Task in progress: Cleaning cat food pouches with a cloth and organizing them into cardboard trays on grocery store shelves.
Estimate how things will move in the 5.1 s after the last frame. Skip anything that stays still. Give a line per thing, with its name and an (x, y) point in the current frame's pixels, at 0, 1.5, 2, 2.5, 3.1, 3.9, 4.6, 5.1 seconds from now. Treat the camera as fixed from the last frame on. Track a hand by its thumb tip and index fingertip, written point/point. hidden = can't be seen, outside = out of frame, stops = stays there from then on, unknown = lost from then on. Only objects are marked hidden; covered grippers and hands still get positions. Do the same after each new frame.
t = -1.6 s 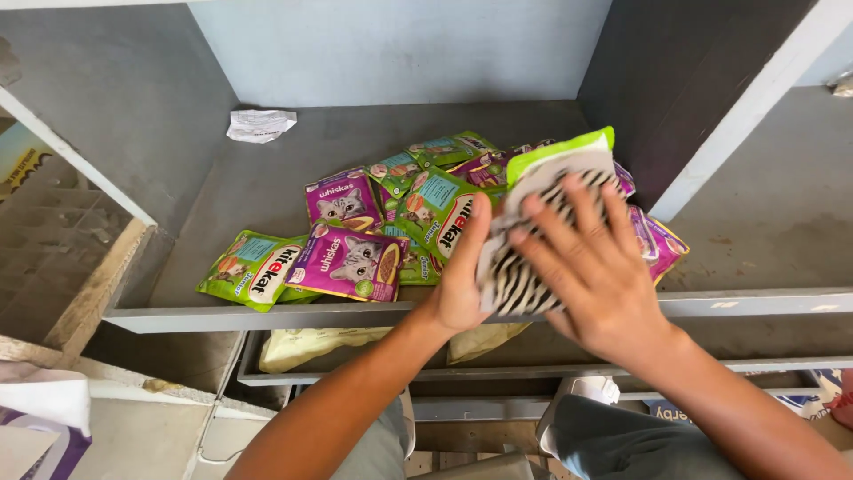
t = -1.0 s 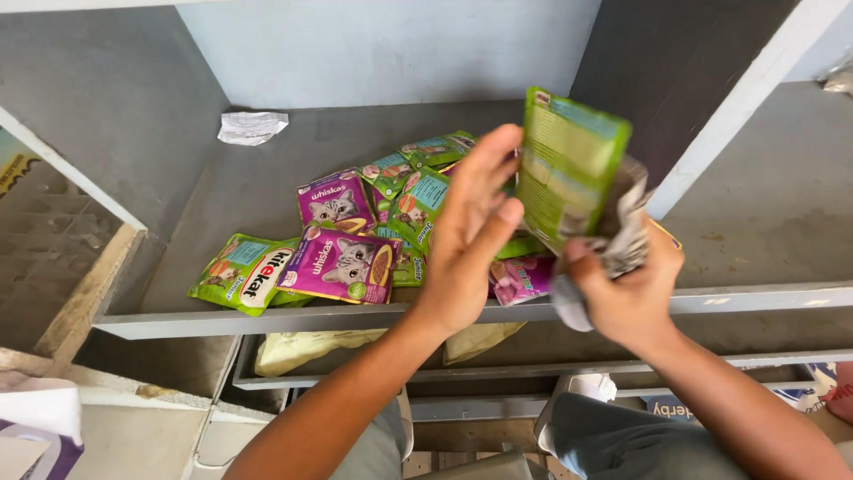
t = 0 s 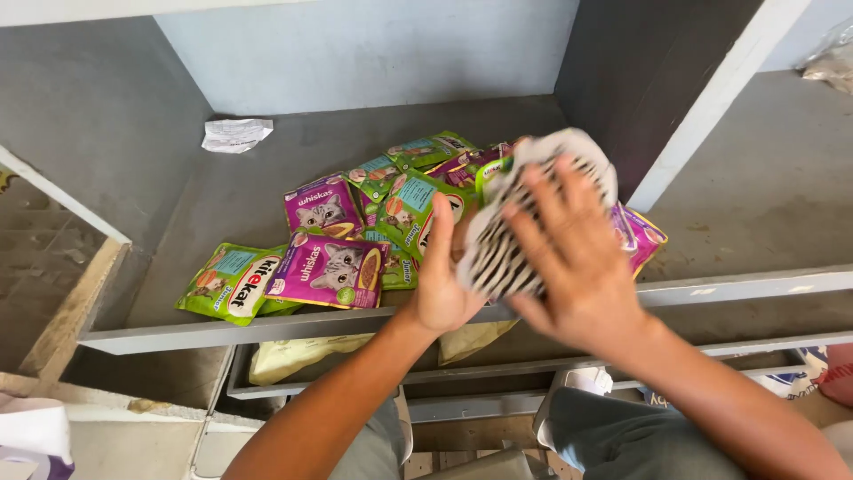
black and white striped cloth: (533, 216) (540, 234) (546, 222) (525, 248) (516, 249) (533, 233) (549, 219) (514, 251)
green Kitekat Junior pouch: (496, 176) (533, 163) (513, 176) (526, 171) (497, 170) (449, 162) (448, 160) (457, 156)
left hand: (434, 196)/(524, 171) (441, 198)/(530, 177) (430, 212)/(517, 175) (433, 198)/(522, 164) (457, 184)/(494, 133) (392, 159)/(434, 95) (387, 159)/(430, 93) (405, 160)/(446, 97)
right hand: (502, 294)/(500, 216) (518, 306)/(509, 218) (518, 305)/(513, 222) (517, 321)/(492, 243) (514, 319)/(494, 249) (529, 299)/(509, 229) (534, 285)/(513, 221) (528, 292)/(509, 239)

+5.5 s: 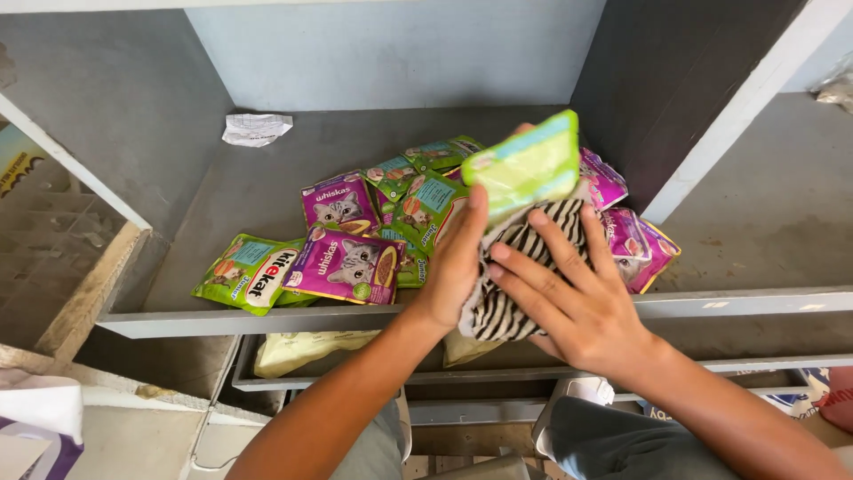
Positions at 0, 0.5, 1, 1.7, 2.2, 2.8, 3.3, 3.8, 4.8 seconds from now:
black and white striped cloth: (526, 273) (565, 239) (659, 256) (553, 276) (527, 294) (512, 288) (514, 295) (512, 312) (535, 300)
green Kitekat Junior pouch: (524, 173) (552, 186) (582, 199) outside outside outside outside outside hidden
left hand: (462, 181)/(519, 136) (459, 214)/(561, 195) (568, 214)/(570, 116) outside outside (304, 1)/outside unknown
right hand: (527, 298)/(515, 250) (523, 299)/(549, 205) (620, 259)/(631, 213) (553, 293)/(532, 240) (539, 315)/(500, 261) (527, 307)/(494, 266) (523, 328)/(495, 271) (534, 335)/(498, 285) (658, 373)/(629, 334)

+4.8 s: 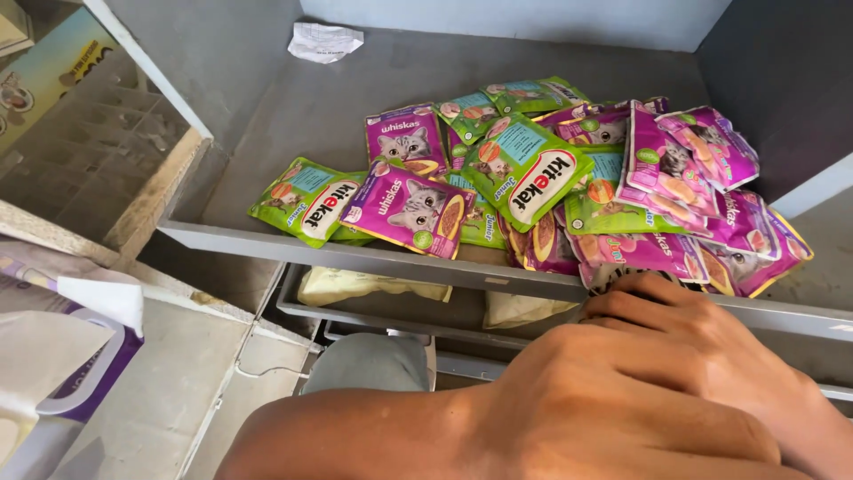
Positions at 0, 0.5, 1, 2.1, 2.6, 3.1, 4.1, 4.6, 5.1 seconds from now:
black and white striped cloth: (626, 280) (617, 282) (624, 282) (597, 409) (827, 253) (697, 234) (592, 192) (630, 188) (652, 166)
green Kitekat Junior pouch: (526, 169) (526, 169) (526, 169) (507, 164) (687, 86) (667, 154) (616, 119) (640, 118) (591, 137)
right hand: (775, 388)/(747, 338) (823, 380)/(795, 340) (717, 418)/(681, 367) (627, 421)/(588, 352) (758, 270)/outside (665, 261)/(752, 261) (580, 257)/(575, 174) (600, 242)/(630, 162) (597, 255)/(612, 173)

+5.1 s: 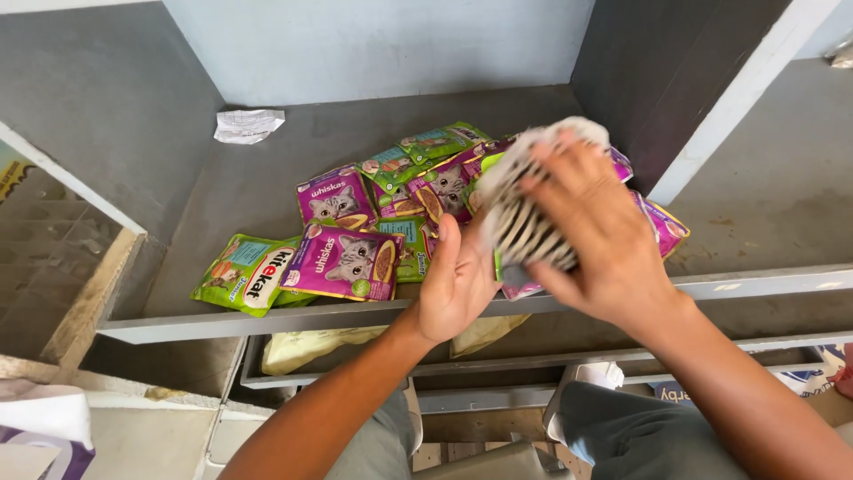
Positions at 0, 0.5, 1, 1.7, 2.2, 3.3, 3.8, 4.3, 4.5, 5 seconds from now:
black and white striped cloth: (540, 200) (511, 243) (543, 209) (522, 250) (540, 214) (545, 203) (518, 248) (534, 213) (542, 216) (499, 258)
green Kitekat Junior pouch: (490, 180) (536, 158) (535, 162) (535, 166) (504, 172) (490, 204) (531, 164) (504, 187) (493, 197) (500, 176)
left hand: (444, 220)/(517, 185) (434, 222)/(509, 192) (446, 231)/(522, 198) (435, 227)/(507, 200) (435, 221)/(505, 180) (438, 221)/(515, 186) (434, 222)/(514, 198) (438, 230)/(520, 200) (423, 225)/(506, 191) (406, 213)/(497, 186)
right hand: (516, 284)/(507, 212) (500, 291)/(489, 221) (524, 268)/(526, 191) (518, 311)/(501, 233) (528, 277)/(526, 199) (527, 278)/(519, 207) (519, 304)/(500, 229) (523, 287)/(509, 210) (520, 297)/(502, 225) (508, 316)/(483, 246)

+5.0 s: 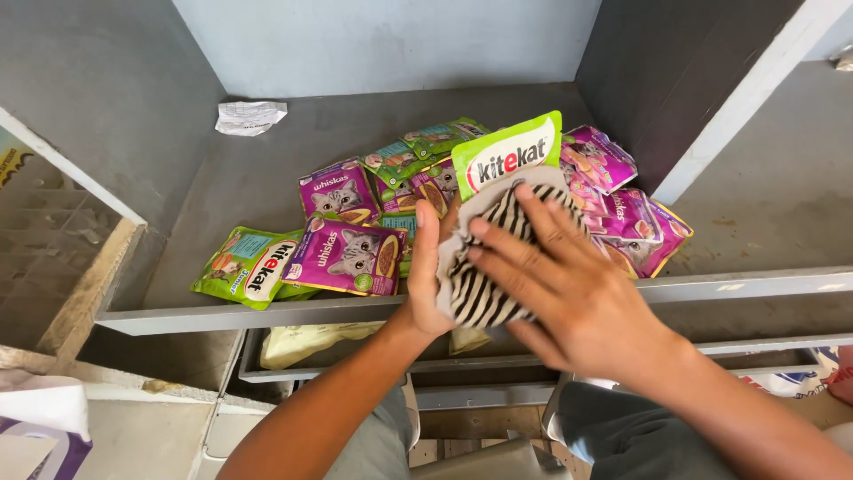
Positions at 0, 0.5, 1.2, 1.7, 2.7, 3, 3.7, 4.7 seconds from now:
black and white striped cloth: (507, 251) (528, 225) (520, 245) (522, 233) (581, 179) (529, 217) (532, 217) (524, 233)
green Kitekat Junior pouch: (509, 167) (518, 159) (504, 159) (495, 162) (487, 179) (483, 160) (494, 165) (465, 157)
left hand: (413, 203)/(506, 178) (426, 206)/(514, 177) (462, 207)/(502, 188) (445, 197)/(505, 175) (453, 188)/(496, 157) (438, 188)/(501, 167) (431, 191)/(497, 160) (437, 184)/(479, 159)
right hand: (514, 309)/(491, 238) (525, 287)/(513, 208) (522, 310)/(487, 246) (526, 293)/(502, 223) (564, 245)/(561, 171) (528, 297)/(496, 233) (532, 286)/(515, 214) (528, 302)/(500, 236)

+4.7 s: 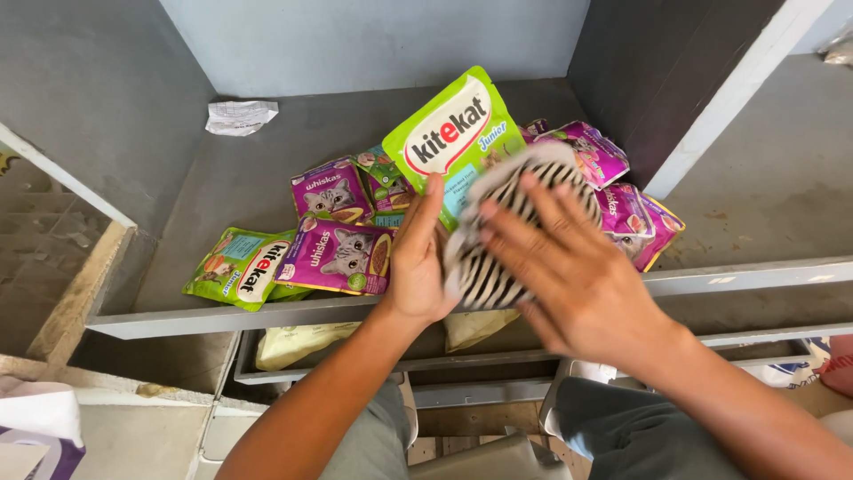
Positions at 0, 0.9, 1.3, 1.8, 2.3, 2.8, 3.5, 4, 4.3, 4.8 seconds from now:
black and white striped cloth: (517, 229) (571, 179) (498, 240) (529, 212) (558, 180) (537, 205) (508, 251) (530, 215) (552, 206) (530, 215)
green Kitekat Junior pouch: (457, 153) (456, 154) (456, 140) (445, 142) (445, 153) (448, 152) (457, 149) (456, 153) (480, 164) (497, 170)
left hand: (429, 181)/(472, 156) (417, 173)/(465, 140) (411, 171)/(471, 144) (392, 162)/(473, 126) (392, 157)/(465, 115) (398, 168)/(472, 136) (411, 170)/(483, 144) (413, 164)/(479, 140) (441, 175)/(499, 154) (436, 204)/(525, 186)
right hand: (522, 299)/(493, 232) (562, 243)/(552, 177) (517, 297)/(474, 246) (537, 282)/(499, 218) (555, 252)/(534, 183) (538, 279)/(496, 226) (530, 289)/(488, 239) (546, 271)/(502, 217) (552, 266)/(538, 202) (520, 286)/(504, 217)

